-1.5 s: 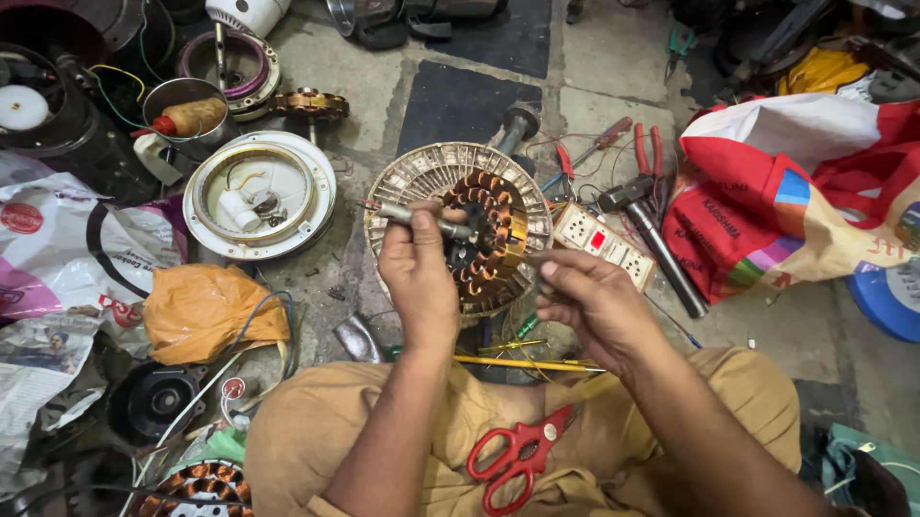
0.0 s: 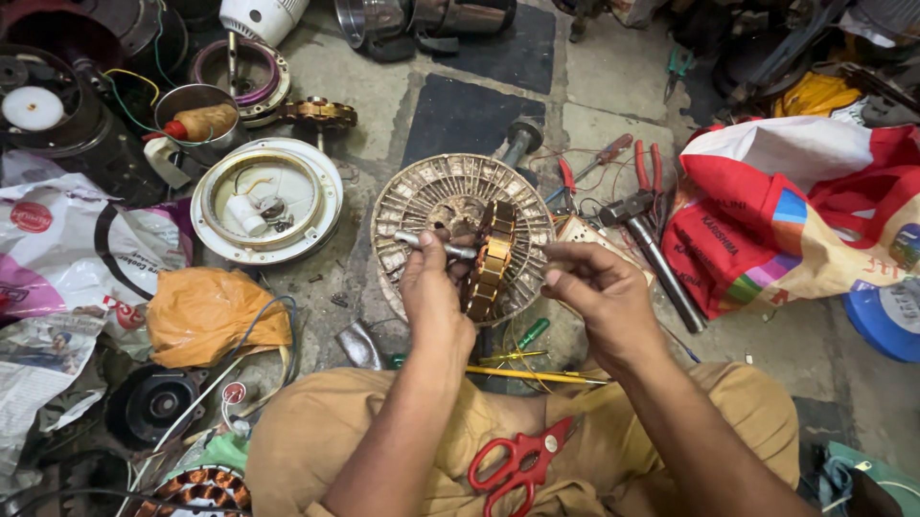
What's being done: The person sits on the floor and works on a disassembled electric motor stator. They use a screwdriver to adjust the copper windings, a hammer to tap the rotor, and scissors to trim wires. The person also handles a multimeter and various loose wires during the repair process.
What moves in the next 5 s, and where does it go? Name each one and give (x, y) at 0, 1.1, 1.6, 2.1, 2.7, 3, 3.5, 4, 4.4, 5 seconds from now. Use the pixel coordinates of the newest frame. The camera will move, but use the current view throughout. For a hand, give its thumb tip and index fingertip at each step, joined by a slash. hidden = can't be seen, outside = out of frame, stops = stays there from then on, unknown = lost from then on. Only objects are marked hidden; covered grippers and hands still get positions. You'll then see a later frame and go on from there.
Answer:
small dark scraper strip: hidden hidden hidden hidden (550, 253) (546, 257) (573, 247) (548, 263) (621, 266) hidden
right hand: (555, 274)/(549, 254) (567, 260)/(568, 248) (572, 256)/(570, 238) (569, 268)/(569, 255) (547, 276)/(538, 267) (545, 271)/(537, 273) (568, 264)/(561, 255) (535, 268)/(537, 256) (609, 272)/(605, 249) (542, 281)/(549, 271)

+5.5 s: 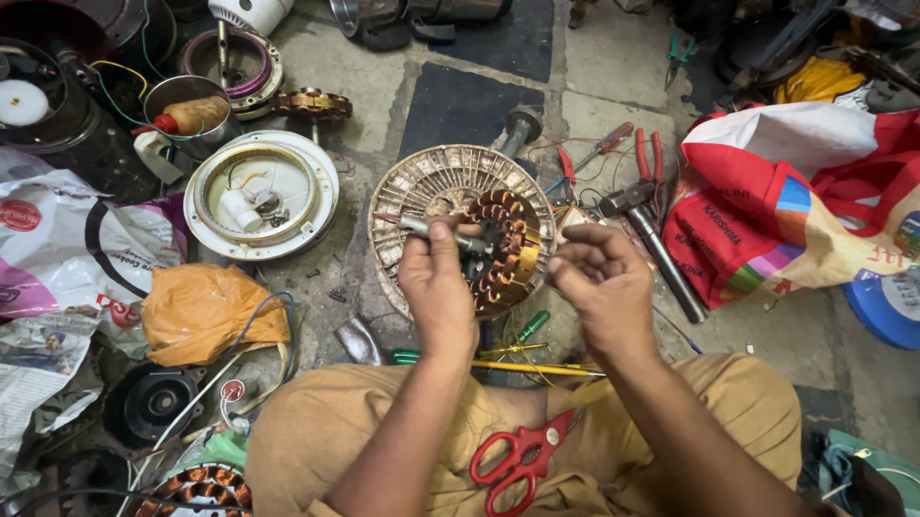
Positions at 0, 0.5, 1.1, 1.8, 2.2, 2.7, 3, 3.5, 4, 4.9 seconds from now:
copper-wound stator with metal shaft: (494, 250) (497, 249) (481, 239) (481, 241) (482, 240) (474, 238) stops
yellow test wires with black plug: hidden hidden (571, 300) (571, 300) (571, 300) (541, 314) (524, 322) (542, 311) (535, 337) (524, 396)
left hand: (435, 225)/(454, 221) (446, 228)/(459, 221) (469, 220)/(465, 216) (474, 213)/(459, 215) (466, 228)/(440, 203) (596, 411)/(594, 400) (537, 382)/(531, 364) (424, 286)/(367, 280) (379, 279)/(383, 280) (306, 349)/(303, 308)
right hand: (560, 262)/(571, 238) (561, 269)/(558, 254) (669, 297)/(664, 290) (624, 305)/(621, 294) (589, 341)/(579, 327) (548, 299)/(532, 270) (539, 296)/(537, 281) (583, 302)/(574, 268) (609, 289)/(609, 263) (652, 235)/(642, 217)

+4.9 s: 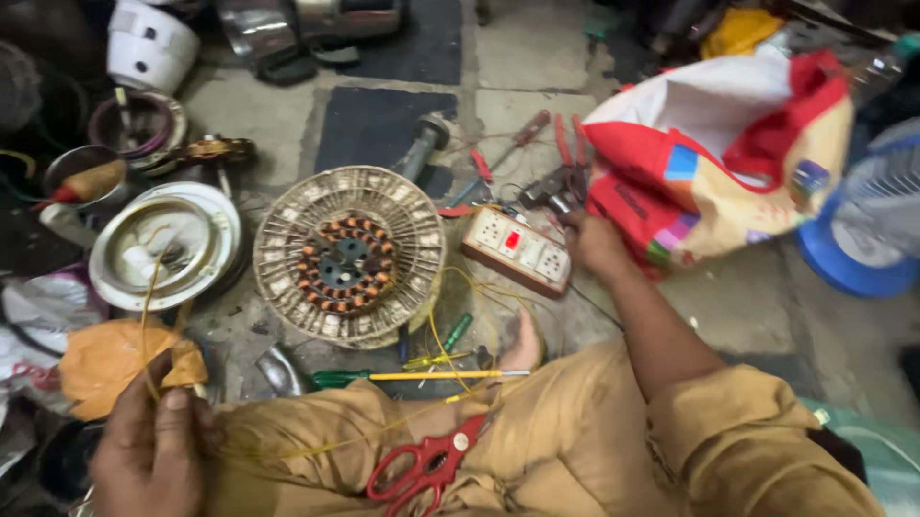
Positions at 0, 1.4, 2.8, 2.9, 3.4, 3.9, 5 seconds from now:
yellow test wires with black plug: (410, 409) (421, 399) (416, 338) (429, 337) (433, 330) stops
left hand: (178, 396)/(177, 356) (161, 402)/(169, 372) (288, 349)/(276, 315) (224, 329)/(219, 298) (233, 327)/(235, 315) stops
right hand: (562, 224)/(552, 207) (500, 221)/(500, 204) (479, 288)/(469, 290) (504, 269)/(493, 262) (490, 276)/(484, 261) (478, 284)/(472, 268) (478, 281)/(473, 268)

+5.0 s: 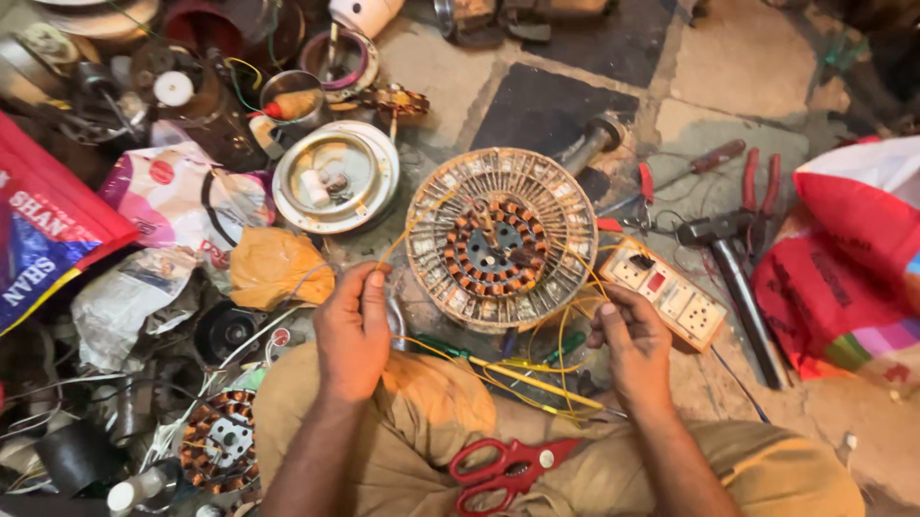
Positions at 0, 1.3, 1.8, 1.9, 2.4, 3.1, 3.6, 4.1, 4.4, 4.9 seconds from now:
left hand: (376, 275)/(382, 267) (368, 282)/(375, 275) (368, 283)/(375, 276) (367, 283)/(376, 276) (379, 305)/(379, 290) (385, 282)/(384, 268) (386, 292)/(383, 276) (382, 293)/(381, 279) (372, 293)/(371, 278) (381, 285)/(381, 269)
right hand: (606, 307)/(603, 291) (577, 359)/(578, 343) (582, 353)/(582, 339) (578, 357)/(579, 341) (572, 356)/(572, 337) (576, 349)/(578, 331) (575, 358)/(578, 338) stops

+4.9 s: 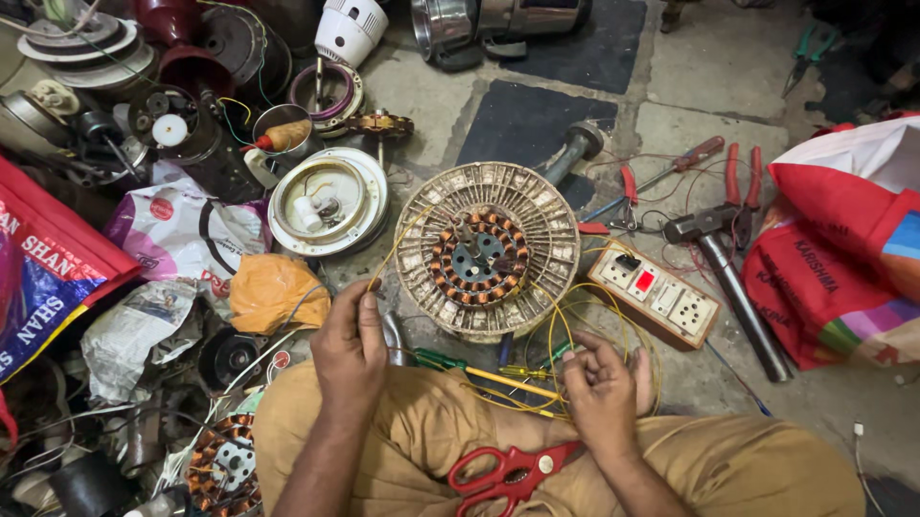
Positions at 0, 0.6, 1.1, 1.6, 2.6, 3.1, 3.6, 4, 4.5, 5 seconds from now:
right hand: (567, 357)/(570, 338) (569, 358)/(572, 338) (572, 346)/(577, 320) (589, 347)/(591, 325) (585, 346)/(590, 316) (588, 346)/(589, 321) (587, 345)/(590, 317) (580, 345)/(586, 316) (576, 348)/(579, 320) (576, 349)/(580, 320)

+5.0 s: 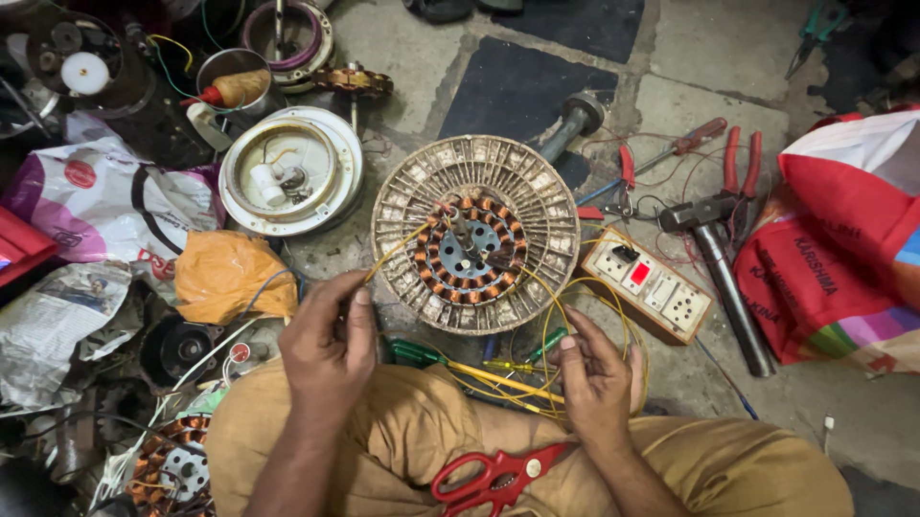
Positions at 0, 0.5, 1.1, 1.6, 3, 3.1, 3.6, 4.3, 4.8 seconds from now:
left hand: (361, 292)/(358, 275) (378, 277)/(374, 260) (377, 289)/(378, 274) (370, 280)/(367, 263) (374, 277)/(370, 259) (375, 276)/(371, 258) (379, 278)/(378, 259) (377, 268)/(375, 248) (350, 282)/(348, 269)
right hand: (565, 344)/(570, 313) (565, 340)/(571, 311) (565, 342)/(570, 310) (565, 341)/(570, 310) (591, 322)/(591, 294) (601, 313)/(601, 289) (601, 304)/(600, 281) (602, 304)/(603, 281) (622, 325)/(624, 301)

